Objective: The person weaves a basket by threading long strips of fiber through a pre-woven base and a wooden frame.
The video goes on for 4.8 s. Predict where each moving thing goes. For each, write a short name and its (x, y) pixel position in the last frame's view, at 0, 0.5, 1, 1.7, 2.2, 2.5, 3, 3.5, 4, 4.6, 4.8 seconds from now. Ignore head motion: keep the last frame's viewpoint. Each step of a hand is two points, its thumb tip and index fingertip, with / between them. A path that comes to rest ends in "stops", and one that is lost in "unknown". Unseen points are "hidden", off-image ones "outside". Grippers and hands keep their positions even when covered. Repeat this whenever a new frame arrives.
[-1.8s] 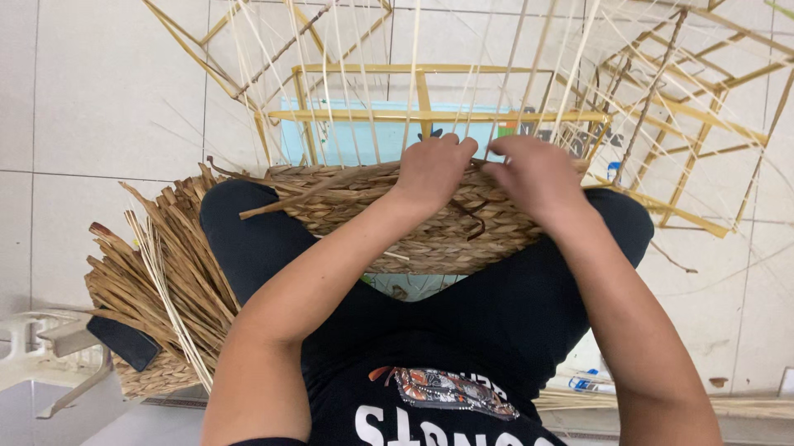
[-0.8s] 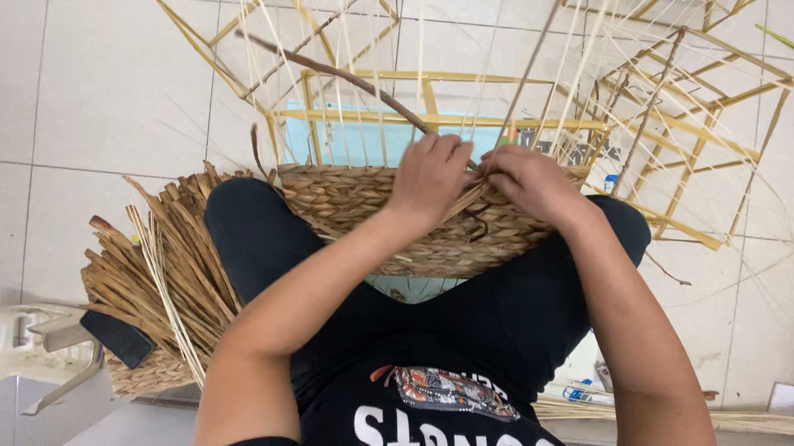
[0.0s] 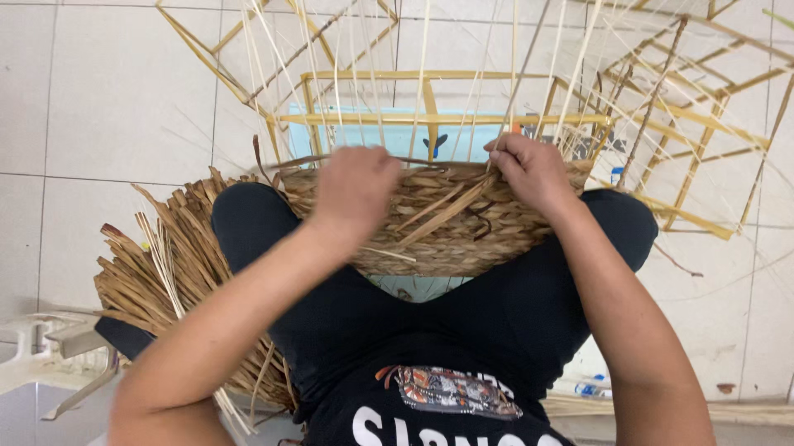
long dark-tipped fiber strip: (360, 159) (352, 169) (360, 133) (357, 122) (243, 98) (328, 185) (330, 185) (323, 185) (323, 189) (306, 182) (305, 182)
short tan fiber strip: (444, 213) (339, 165) (335, 154) (352, 289) (338, 256) (330, 237) (317, 207) (338, 188) (361, 167) (338, 174) (337, 172)
left hand: (392, 190)/(391, 180) (424, 164)/(422, 158) (439, 187)/(443, 178) (442, 160)/(452, 175) (439, 166)/(441, 154) (439, 186)/(437, 173) (435, 166)/(431, 157) (453, 147)/(455, 141) (420, 168)/(417, 157) (415, 161)/(414, 151) (416, 163)/(412, 157)
right hand: (494, 153)/(495, 153) (494, 153)/(498, 152) (471, 167)/(476, 161) (478, 166)/(481, 159) (473, 170)/(465, 162) (469, 153)/(466, 147) (458, 161)/(475, 157) (460, 171)/(464, 163) (452, 167)/(447, 158) (454, 152)/(454, 146) (448, 158)/(455, 150)

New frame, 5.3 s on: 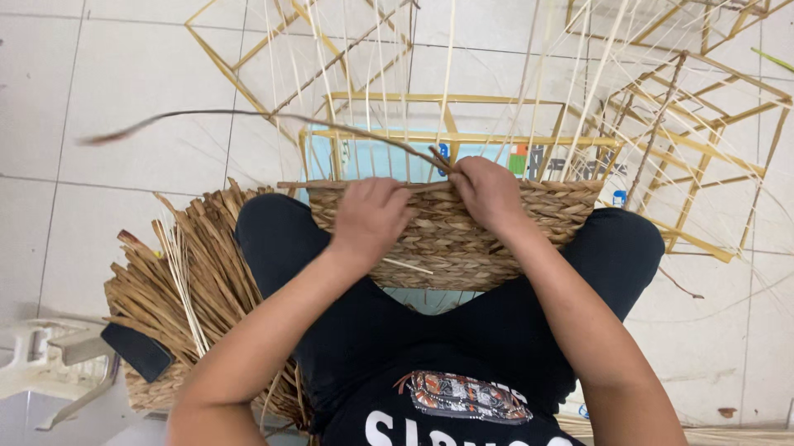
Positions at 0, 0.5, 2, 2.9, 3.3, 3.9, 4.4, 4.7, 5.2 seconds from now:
long dark-tipped fiber strip: (273, 115) (342, 150) (373, 257) (487, 167) (359, 186) (320, 196) (310, 198) (310, 194) (302, 195)
short tan fiber strip: (354, 185) (419, 232) (365, 246) (422, 200) (389, 236) (428, 215) (383, 196) (370, 188) (419, 116)
left hand: (395, 198)/(391, 190) (441, 170)/(444, 159) (446, 174)/(435, 171) (405, 196)/(398, 190) (291, 184)/(297, 180) (408, 194)/(411, 190) (431, 198)/(430, 190) (416, 175)/(416, 168) (432, 168)/(431, 156)
right hand: (452, 179)/(456, 177) (458, 173)/(463, 166) (458, 183)/(459, 163) (381, 247)/(373, 230) (463, 185)/(466, 170) (469, 175)/(458, 174) (466, 180)/(458, 179) (466, 170)/(466, 162) (451, 180)/(455, 174)

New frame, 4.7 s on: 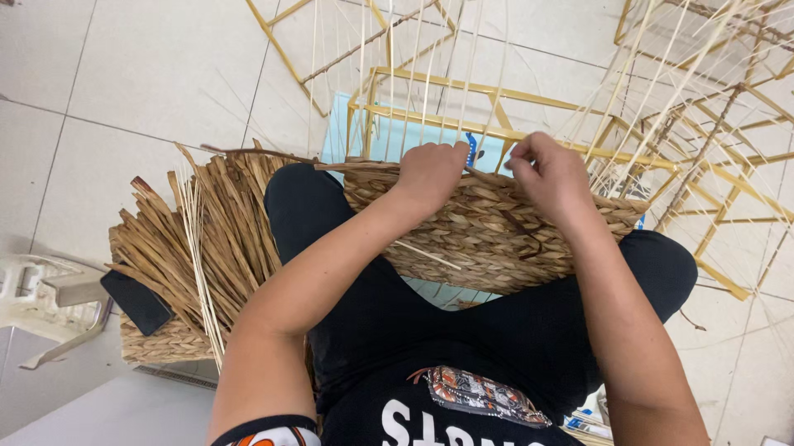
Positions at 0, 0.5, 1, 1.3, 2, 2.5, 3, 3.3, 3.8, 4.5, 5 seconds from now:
woven basket on yellow frame: (494, 198) (492, 193) (494, 197) (498, 195) (493, 182) (490, 168) (494, 165) (497, 165) (491, 165) (499, 192) (501, 196)
long dark-tipped fiber strip: (341, 167) (334, 167) (327, 168) (341, 174) (394, 218) (373, 225) (379, 223) (383, 223) (374, 223) (391, 219) (407, 212)
short tan fiber strip: (403, 171) (469, 103) (391, 124) (423, 177) (407, 185) (414, 173) (418, 169) (416, 172) (407, 171) (431, 175) (380, 192)
long tapered fiber strip: hidden hidden hidden hidden hidden hidden hidden (249, 229) (210, 166) (324, 151) (335, 192)
left hand: (453, 164)/(454, 157) (474, 159)/(473, 146) (442, 175)/(442, 169) (417, 175)/(414, 173) (309, 274)/(304, 272) (243, 227)/(240, 217) (257, 227)/(253, 223) (263, 215)/(257, 220) (207, 163)/(210, 165) (396, 150)/(401, 143) (471, 188)/(466, 177)
right hand: (508, 166)/(509, 158) (490, 174)/(494, 169) (479, 174)/(475, 169) (482, 161)/(480, 164) (486, 155)/(483, 151) (507, 162)/(511, 150) (512, 172)/(513, 164) (518, 179)/(519, 171) (520, 171)/(520, 166) (508, 178)/(511, 151) (481, 186)/(481, 181)

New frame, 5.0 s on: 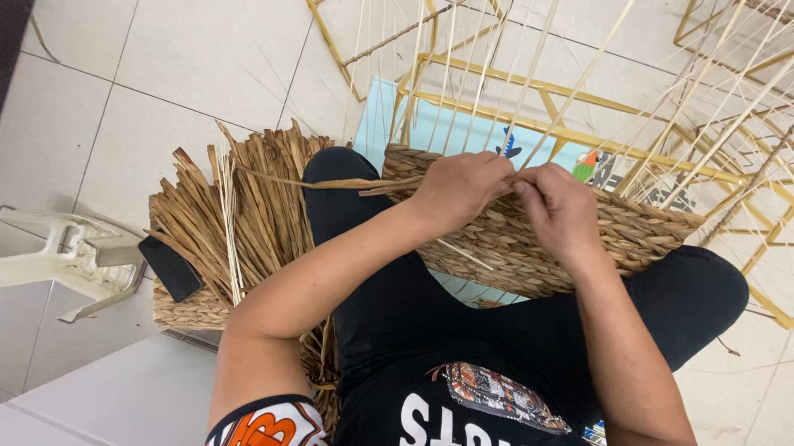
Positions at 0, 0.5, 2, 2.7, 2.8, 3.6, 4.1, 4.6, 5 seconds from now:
long dark-tipped fiber strip: (440, 208) (386, 189) (367, 181) hidden hidden hidden hidden hidden hidden
short tan fiber strip: (416, 186) (419, 153) (418, 156) (417, 183) (411, 182) hidden hidden hidden hidden
long tapered fiber strip: (372, 183) (355, 197) (360, 186) (338, 220) (376, 233) (346, 147) (373, 113) (400, 90) (300, 162)
left hand: (509, 189)/(505, 177) (483, 175)/(485, 171) (468, 160)/(475, 152) (493, 175)/(503, 186) (489, 176)/(493, 169) (446, 158)/(449, 155) (455, 180)/(459, 169) (471, 176)/(462, 166) (471, 166)/(480, 179)
right hand: (519, 187)/(519, 182) (521, 179)/(524, 174) (501, 174)/(502, 170) (503, 169)/(505, 163) (499, 172)/(498, 164) (504, 158)/(508, 154) (479, 165)/(490, 161) (488, 166)/(496, 163) (484, 166)/(490, 159)

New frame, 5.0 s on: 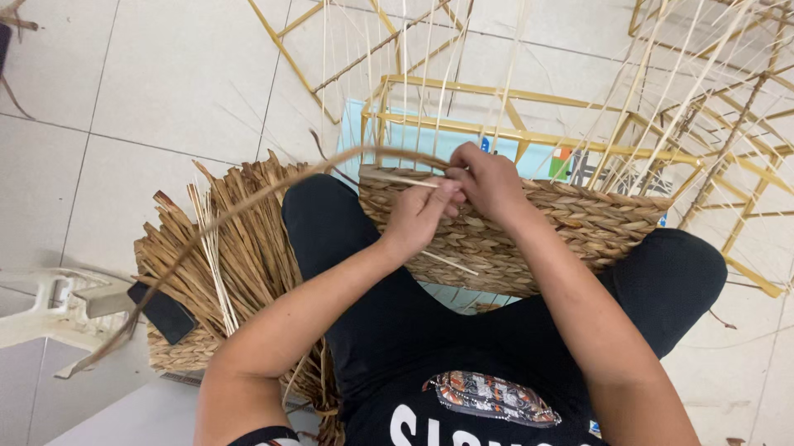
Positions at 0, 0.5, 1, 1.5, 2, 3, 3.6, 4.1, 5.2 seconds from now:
woven basket on yellow frame: (511, 203) (513, 205) (516, 207) (519, 205) (516, 204) (509, 206) (535, 207) (553, 206) (539, 202)
long tapered fiber strip: (273, 188) (309, 183) (317, 169) (327, 160) (390, 115) (369, 262) (430, 166) (322, 147) (307, 115)
left hand: (441, 175)/(452, 186) (424, 185)/(423, 177) (416, 164)/(414, 159) (404, 177)/(407, 166) (425, 245)/(423, 232) (404, 178)/(406, 173) (420, 166)/(419, 157) (449, 174)/(448, 169) (402, 162)/(403, 161)
right hand: (455, 172)/(461, 165) (461, 160)/(455, 158) (464, 163)/(464, 162) (438, 165)/(443, 161) (441, 164)/(448, 163) (438, 173)/(434, 169) (472, 163)/(478, 155) (463, 163)/(469, 160) (454, 160)/(453, 155)

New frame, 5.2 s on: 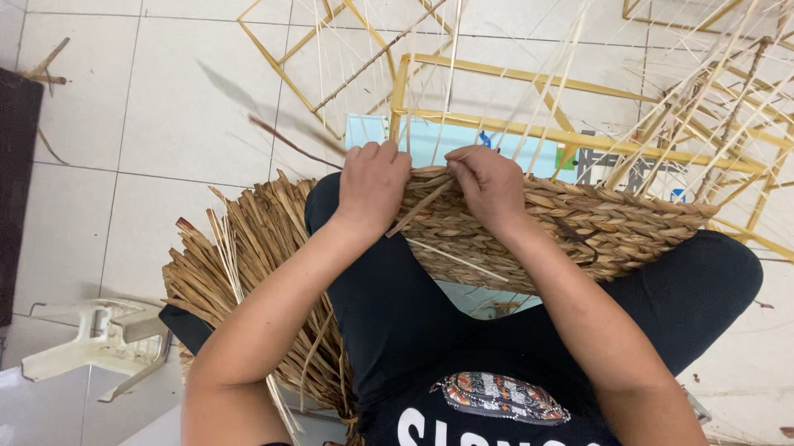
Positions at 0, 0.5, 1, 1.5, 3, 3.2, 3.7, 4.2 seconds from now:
woven basket on yellow frame: (541, 196) (543, 197) (541, 195) (540, 195) (515, 200) (511, 192) (520, 191) (520, 191)
long tapered fiber strip: (304, 134) (360, 156) (296, 193) (387, 70) (344, 165) (333, 158) (339, 150) (340, 151)
left hand: (400, 169)/(402, 168) (422, 188)/(422, 183) (399, 177)/(405, 169) (392, 183)/(394, 176) (257, 177)/(260, 174) (241, 235)/(245, 234) (287, 246)/(284, 244) (307, 226)/(298, 227)
right hand: (452, 162)/(449, 157) (453, 156)/(452, 153) (427, 179)/(431, 160) (434, 162)/(439, 159) (442, 158)/(442, 147) (458, 157)/(462, 140) (464, 173)/(462, 168) (463, 182)/(458, 178)

